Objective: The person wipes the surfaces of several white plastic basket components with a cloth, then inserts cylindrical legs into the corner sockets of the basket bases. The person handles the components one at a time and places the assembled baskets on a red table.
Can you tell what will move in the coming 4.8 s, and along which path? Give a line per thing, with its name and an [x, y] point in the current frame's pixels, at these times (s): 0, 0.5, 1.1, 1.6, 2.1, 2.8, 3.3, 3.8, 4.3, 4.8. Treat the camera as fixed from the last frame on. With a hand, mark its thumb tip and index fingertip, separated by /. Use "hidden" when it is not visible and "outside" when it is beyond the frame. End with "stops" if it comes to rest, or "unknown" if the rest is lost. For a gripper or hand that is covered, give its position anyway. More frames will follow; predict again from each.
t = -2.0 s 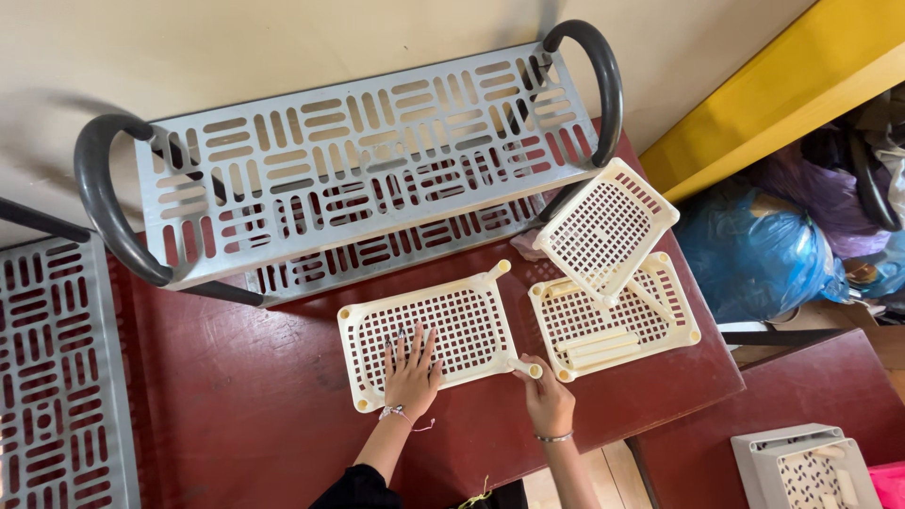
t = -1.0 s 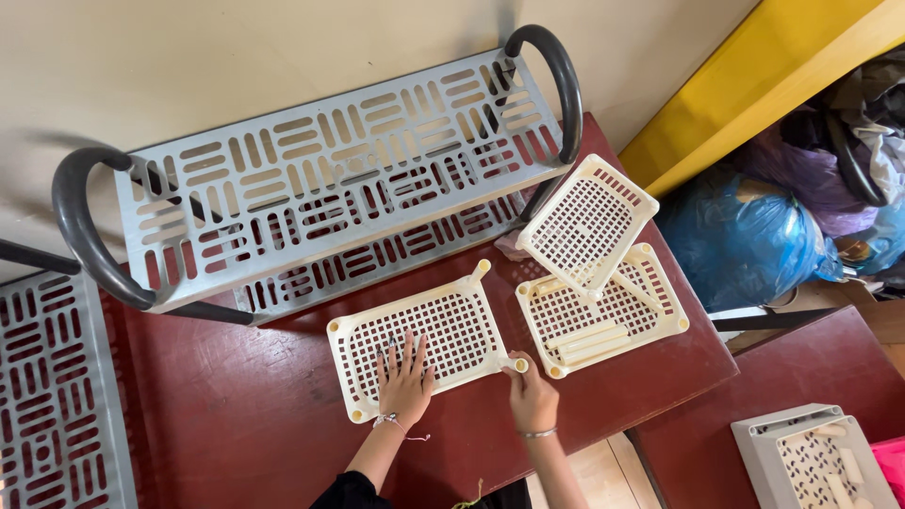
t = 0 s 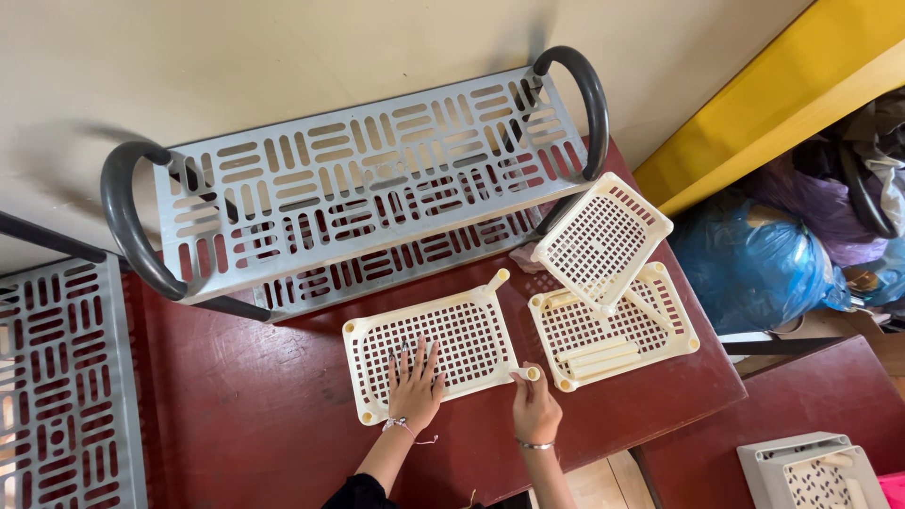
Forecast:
cream cylindrical leg: [646, 307] [646, 307] [646, 307] [637, 320] [568, 333] [334, 361] [334, 335] [336, 334] [342, 327] [338, 324]
left hand: [442, 375]/[436, 345] [443, 375]/[436, 343] [431, 365]/[431, 333] [434, 360]/[430, 321] [495, 361]/[472, 331] [349, 358]/[339, 344] [343, 337]/[334, 325] [346, 335]/[338, 325] [351, 328]/[344, 319] [342, 328]/[341, 319]
right hand: [519, 374]/[529, 364] [525, 393]/[544, 360] [646, 334]/[655, 311] [640, 339]/[645, 320] [574, 350]/[575, 323] [483, 359]/[490, 340] [480, 360]/[489, 351] [479, 355]/[487, 346] [487, 354]/[493, 345] [487, 356]/[493, 348]

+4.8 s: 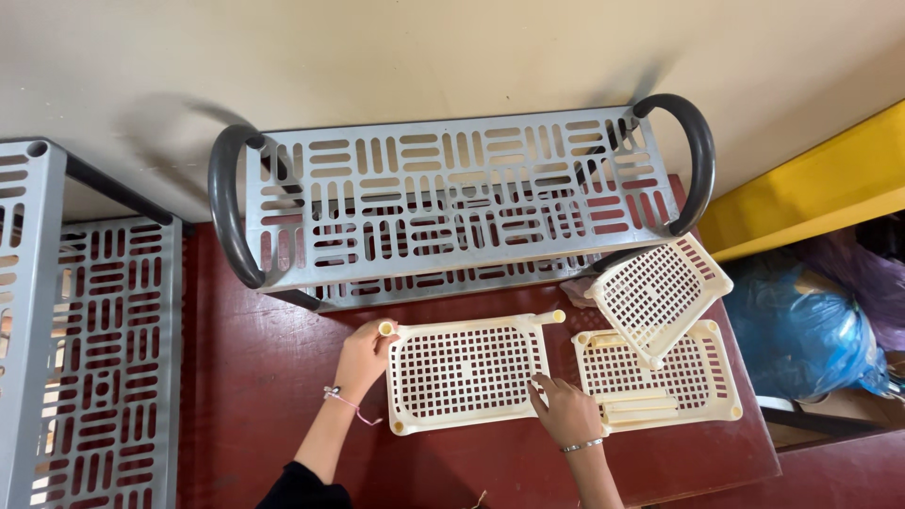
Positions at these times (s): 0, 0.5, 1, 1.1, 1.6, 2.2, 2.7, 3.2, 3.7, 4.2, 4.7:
left hand: [392, 334]/[392, 325] [395, 335]/[396, 327] [394, 335]/[392, 329] [396, 336]/[392, 328] [367, 330]/[407, 326] [387, 337]/[381, 336] [389, 329]/[374, 334] [382, 334]/[376, 326] [385, 340]/[381, 325] [363, 373]/[360, 367] [394, 342]/[398, 331]
right hand: [532, 387]/[538, 379] [531, 387]/[536, 379] [525, 384]/[532, 379] [492, 409]/[495, 397] [459, 399]/[456, 367] stops

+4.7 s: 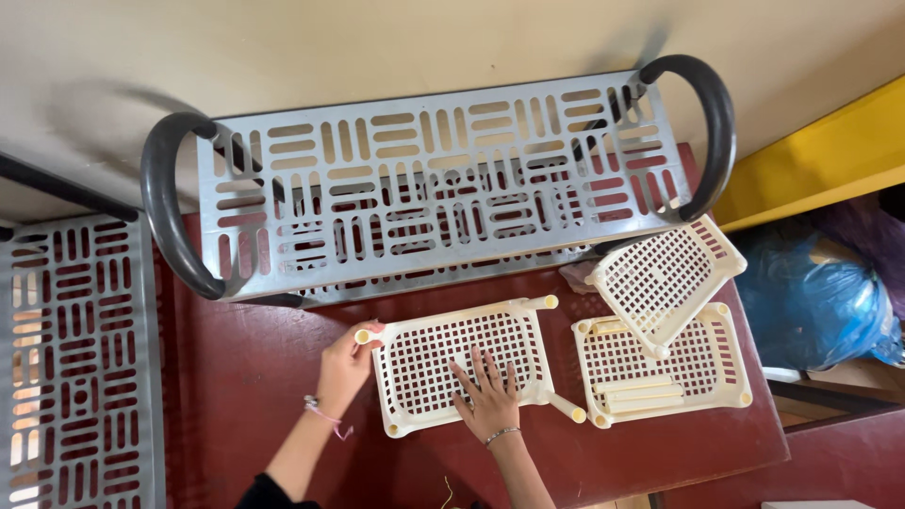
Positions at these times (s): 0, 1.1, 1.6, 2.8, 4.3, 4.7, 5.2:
left hand: [375, 339]/[379, 328] [365, 338]/[378, 327] [380, 340]/[381, 325] [389, 317]/[377, 337] [400, 320]/[387, 334] [378, 304]/[385, 328] [417, 375]/[404, 345]

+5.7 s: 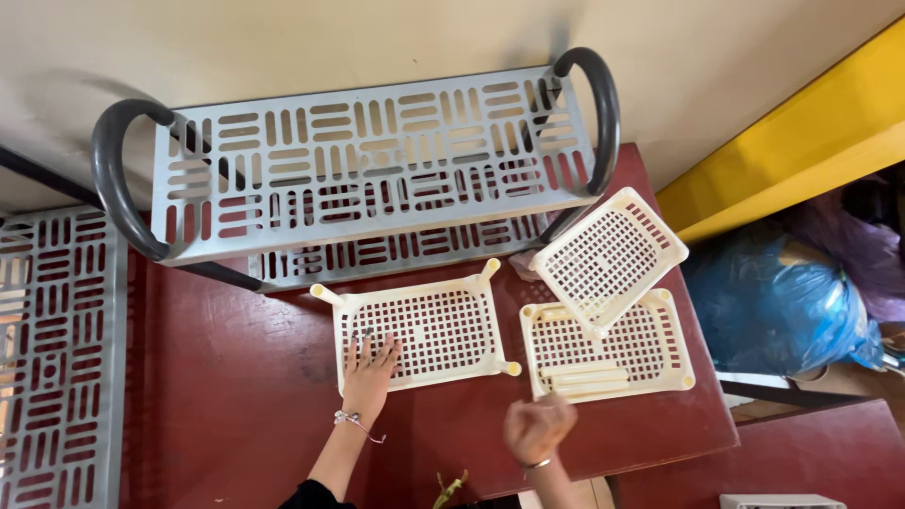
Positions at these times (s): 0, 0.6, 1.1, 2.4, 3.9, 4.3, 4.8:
cream cylindrical leg: [578, 369] [567, 367] [585, 352] [332, 406] [347, 410] stops
left hand: [397, 365]/[399, 339] [425, 375]/[423, 352] [432, 383]/[418, 354] [344, 407]/[343, 396] [344, 415]/[356, 400] [343, 416]/[360, 401] [368, 399]/[357, 411]
right hand: [520, 396]/[531, 396] [578, 372]/[589, 358] [608, 341]/[615, 339] [492, 350]/[502, 365] stops

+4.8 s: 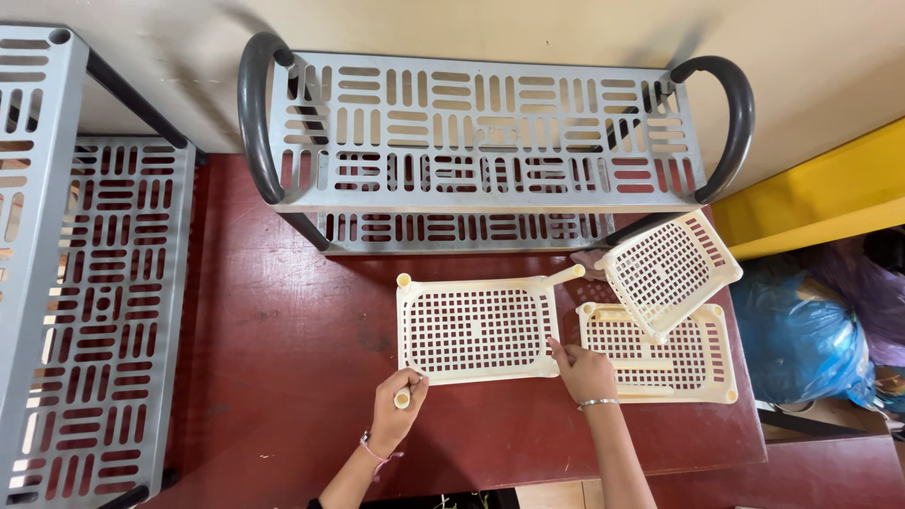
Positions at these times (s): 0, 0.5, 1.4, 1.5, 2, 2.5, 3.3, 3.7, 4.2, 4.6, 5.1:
cream cylindrical leg: [404, 394] [413, 373] [435, 360] [434, 363] [431, 350] [443, 357] [462, 389] [517, 408] stops
bunch of cream cylindrical legs: [643, 375] [643, 375] [643, 375] [643, 375] [643, 375] [643, 375] [643, 375] [643, 375] [642, 387] [649, 376] [628, 342]
left hand: [428, 380]/[416, 391] [432, 377]/[414, 379] [422, 368]/[416, 365] [423, 371]/[421, 374] [424, 366]/[406, 368] [414, 351]/[407, 365] [404, 363]/[397, 374] [431, 390]/[389, 381] [512, 411]/[501, 394] [499, 382]/[492, 357] [486, 382]/[483, 366]
right hand: [550, 344]/[559, 361] [550, 342]/[562, 359] [552, 339]/[565, 362] [550, 339]/[565, 363] [549, 339]/[564, 361] [549, 340]/[562, 361] [577, 359]/[554, 350] [630, 396]/[644, 345] [633, 394]/[633, 371] [650, 371]/[633, 351] [629, 347]/[624, 314]

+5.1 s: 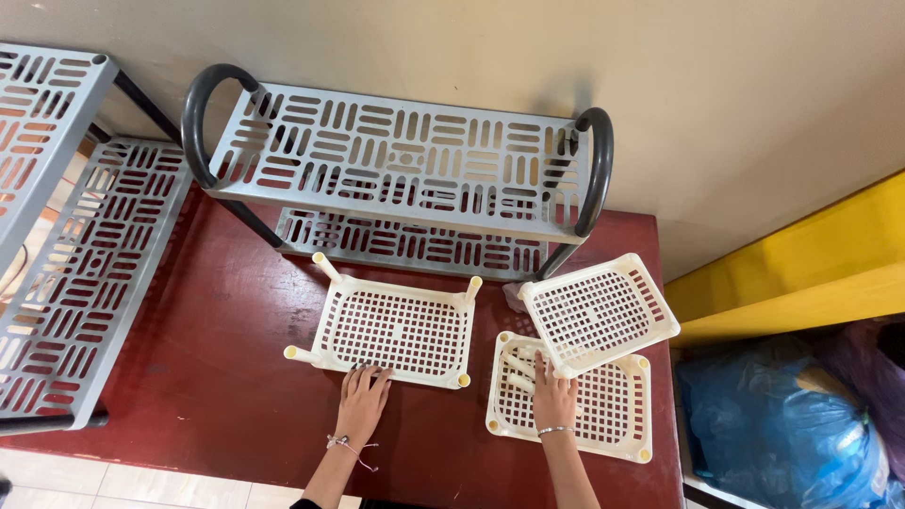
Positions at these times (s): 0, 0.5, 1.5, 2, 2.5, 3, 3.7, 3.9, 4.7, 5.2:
bunch of cream cylindrical legs: [523, 370] [522, 381] [465, 332] [475, 318] [475, 318] [475, 318] [475, 318] [475, 318] hidden hidden
left hand: [388, 384]/[388, 369] [382, 383]/[388, 369] [350, 387]/[356, 373] [386, 391]/[397, 366] [421, 416]/[419, 395] [479, 456]/[501, 425] outside outside outside outside
right hand: [544, 385]/[542, 349] [539, 392]/[541, 368] [471, 339]/[492, 319] [463, 386]/[472, 363] [459, 439]/[490, 414] outside/[550, 499] outside outside outside outside

